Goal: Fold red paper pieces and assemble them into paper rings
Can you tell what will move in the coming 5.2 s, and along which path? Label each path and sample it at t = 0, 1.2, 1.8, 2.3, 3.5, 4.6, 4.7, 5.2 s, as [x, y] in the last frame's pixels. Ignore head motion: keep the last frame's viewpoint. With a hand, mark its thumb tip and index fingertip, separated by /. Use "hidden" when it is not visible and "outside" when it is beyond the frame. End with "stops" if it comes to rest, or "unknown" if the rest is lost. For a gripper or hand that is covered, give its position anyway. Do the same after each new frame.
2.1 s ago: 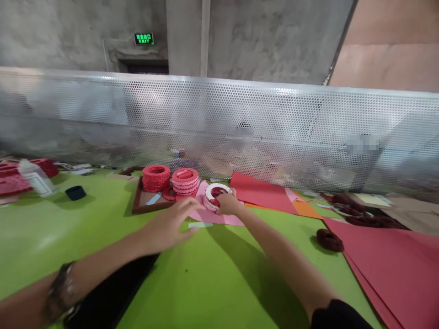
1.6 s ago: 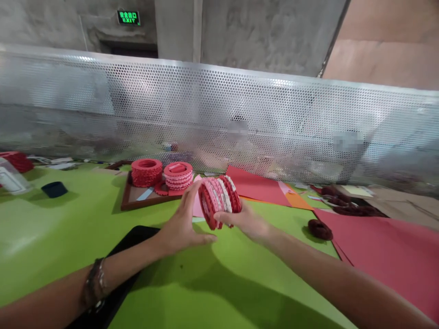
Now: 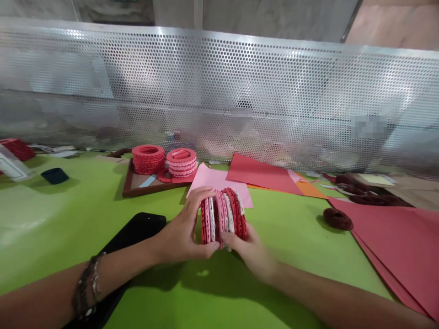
stack of red, pink and white paper rings: [223, 217] [221, 218] [220, 221] [218, 222] [217, 223] [217, 208] [223, 175] [212, 168]
left hand: [213, 242]/[216, 196] [216, 242]/[215, 195] [222, 248]/[221, 201] [221, 244]/[222, 203] [224, 250]/[230, 201] [213, 247]/[219, 178] [200, 212]/[199, 148] [160, 194]/[175, 150]
right hand: [218, 236]/[217, 228] [215, 240]/[214, 223] [226, 224]/[221, 220] [222, 235]/[219, 233] [215, 256]/[211, 239] [199, 222]/[200, 217] [210, 199]/[214, 200] [204, 170]/[206, 168]

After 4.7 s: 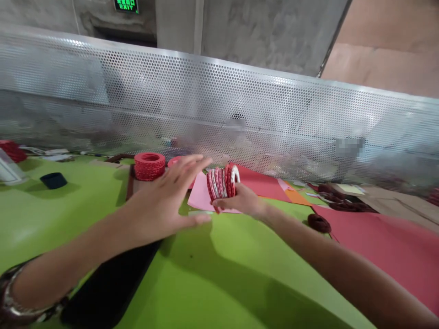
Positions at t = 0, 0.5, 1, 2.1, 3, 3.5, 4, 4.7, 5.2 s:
stack of red, pink and white paper rings: [223, 183] [210, 176] stops
stack of small red paper squares: [182, 163] [182, 163] [182, 163] [182, 163] [182, 163] [182, 163] [182, 163] [184, 163] [210, 198]
left hand: [209, 215]/[209, 161] [175, 199]/[186, 161] [158, 221]/[182, 183] [143, 194]/[155, 181] [192, 165]/[190, 157] unknown
right hand: [212, 205]/[215, 205] [203, 178]/[204, 176] [200, 179]/[201, 177] [209, 179]/[208, 176] [226, 264]/[219, 250] [226, 262]/[220, 251] [225, 262]/[220, 251] [224, 262]/[220, 251] [231, 228]/[229, 216]

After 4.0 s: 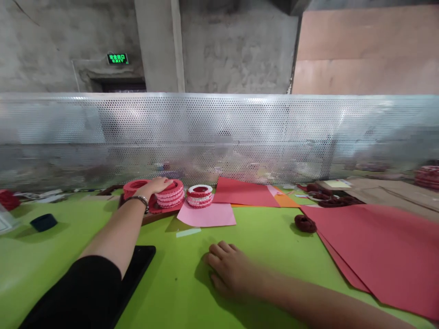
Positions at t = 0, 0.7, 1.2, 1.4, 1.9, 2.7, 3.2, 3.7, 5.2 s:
stack of small red paper squares: [169, 186] [171, 185] [193, 215] [209, 237] [205, 239] [204, 235] [202, 236] [205, 236] [208, 244]
small red paper square: hidden hidden hidden hidden hidden hidden [217, 221] [234, 246] hidden
right hand: [212, 279]/[208, 268] [211, 280]/[208, 268] [214, 242]/[214, 230] [206, 233]/[211, 221] [208, 234]/[208, 236] [213, 230]/[219, 242] [222, 219]/[228, 226] [235, 232]/[236, 231] [222, 243]/[230, 249]

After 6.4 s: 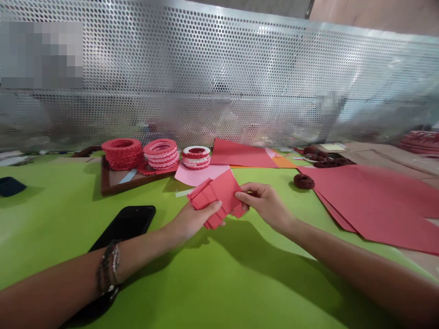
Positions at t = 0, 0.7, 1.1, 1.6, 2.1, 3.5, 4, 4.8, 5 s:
stack of small red paper squares: [210, 201] [204, 193] [208, 196] [211, 201] [206, 198] [203, 196] [199, 193] [208, 202] [208, 201]
small red paper square: [226, 189] [233, 186] [239, 202] hidden hidden hidden hidden hidden hidden
small red paper square: hidden hidden hidden [225, 192] [235, 187] hidden hidden hidden hidden
small red paper square: hidden hidden hidden hidden hidden [233, 184] [236, 194] hidden hidden
left hand: [222, 203]/[225, 204] [215, 195]/[216, 191] [217, 198]/[218, 197] [223, 204]/[225, 201] [215, 198]/[220, 194] [212, 193]/[213, 190] [210, 191]/[212, 187] [219, 202]/[226, 197] [220, 204]/[224, 195]
right hand: [233, 193]/[238, 202] [240, 190]/[246, 202] [245, 203]/[257, 202] [233, 200]/[239, 207] [239, 191]/[245, 202] [241, 187]/[243, 199] [252, 200]/[242, 193] [228, 201]/[234, 202] [232, 197]/[237, 206]

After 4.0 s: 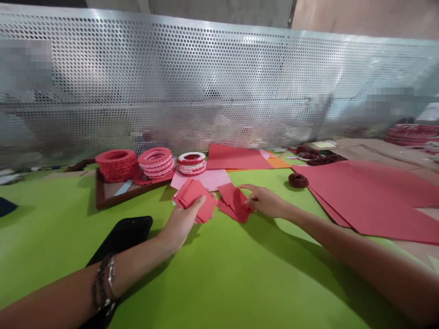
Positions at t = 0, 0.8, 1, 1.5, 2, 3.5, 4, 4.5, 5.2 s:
stack of small red paper squares: [195, 199] [205, 208] [205, 207] [204, 205] [202, 203] [207, 201] [204, 204] [203, 199] [203, 204]
small red paper square: hidden [222, 198] [222, 198] [224, 196] [224, 193] [241, 205] hidden hidden hidden
left hand: [206, 196]/[208, 192] [216, 207]/[223, 202] [217, 209]/[220, 200] [223, 211]/[221, 200] [218, 206]/[218, 198] [215, 205]/[215, 198] [219, 208]/[221, 198] [212, 203]/[213, 196] [221, 208]/[222, 197]
right hand: [249, 203]/[239, 196] [225, 206]/[231, 207] [228, 202]/[234, 210] [228, 201]/[237, 211] [231, 199]/[238, 203] [237, 192]/[241, 193] [230, 200]/[234, 211] [239, 202]/[252, 203] [230, 200]/[240, 205]

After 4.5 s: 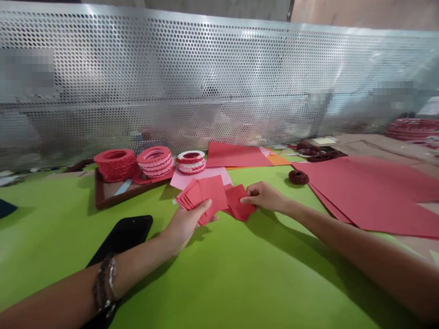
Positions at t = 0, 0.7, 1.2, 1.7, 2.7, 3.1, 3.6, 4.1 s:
stack of small red paper squares: [203, 197] [203, 202] [203, 202] [202, 202] [204, 203] [203, 203] [206, 205] [211, 207]
small red paper square: hidden hidden hidden hidden [222, 195] [238, 191] [240, 207] hidden
left hand: [212, 201]/[213, 194] [221, 206]/[222, 195] [220, 207]/[222, 198] [219, 203]/[220, 196] [218, 205]/[220, 196] [213, 200]/[217, 193] [218, 205]/[219, 197] [221, 206]/[223, 197]
right hand: [239, 200]/[252, 201] [230, 198]/[241, 203] [227, 202]/[239, 209] [231, 197]/[242, 209] [225, 202]/[234, 206] [245, 190]/[254, 196] [239, 193]/[244, 193] [226, 203]/[232, 203]

